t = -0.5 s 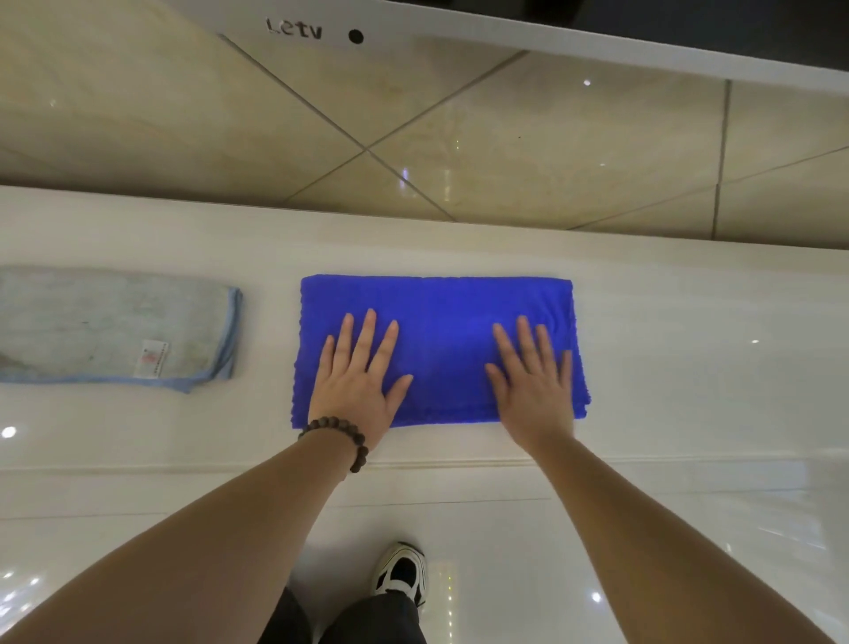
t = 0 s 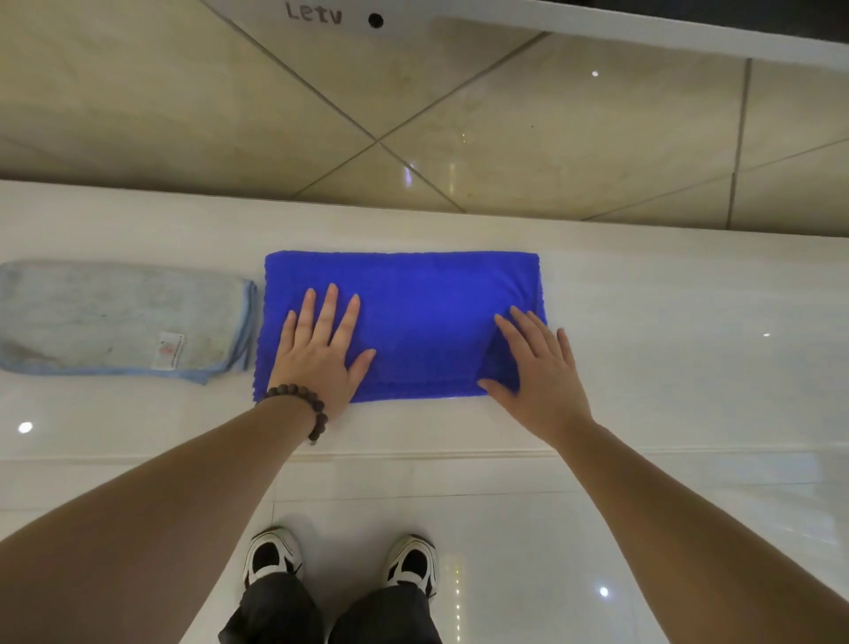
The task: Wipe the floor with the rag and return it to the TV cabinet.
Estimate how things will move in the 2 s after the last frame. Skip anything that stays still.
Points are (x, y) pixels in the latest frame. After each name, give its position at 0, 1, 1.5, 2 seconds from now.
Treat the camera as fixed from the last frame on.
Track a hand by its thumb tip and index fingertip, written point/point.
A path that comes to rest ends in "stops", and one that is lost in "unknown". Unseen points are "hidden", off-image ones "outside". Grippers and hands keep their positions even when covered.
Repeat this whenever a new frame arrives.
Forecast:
right hand: (480, 375)/(499, 316) (556, 350)/(540, 342) (388, 355)/(385, 316) (484, 350)/(509, 308)

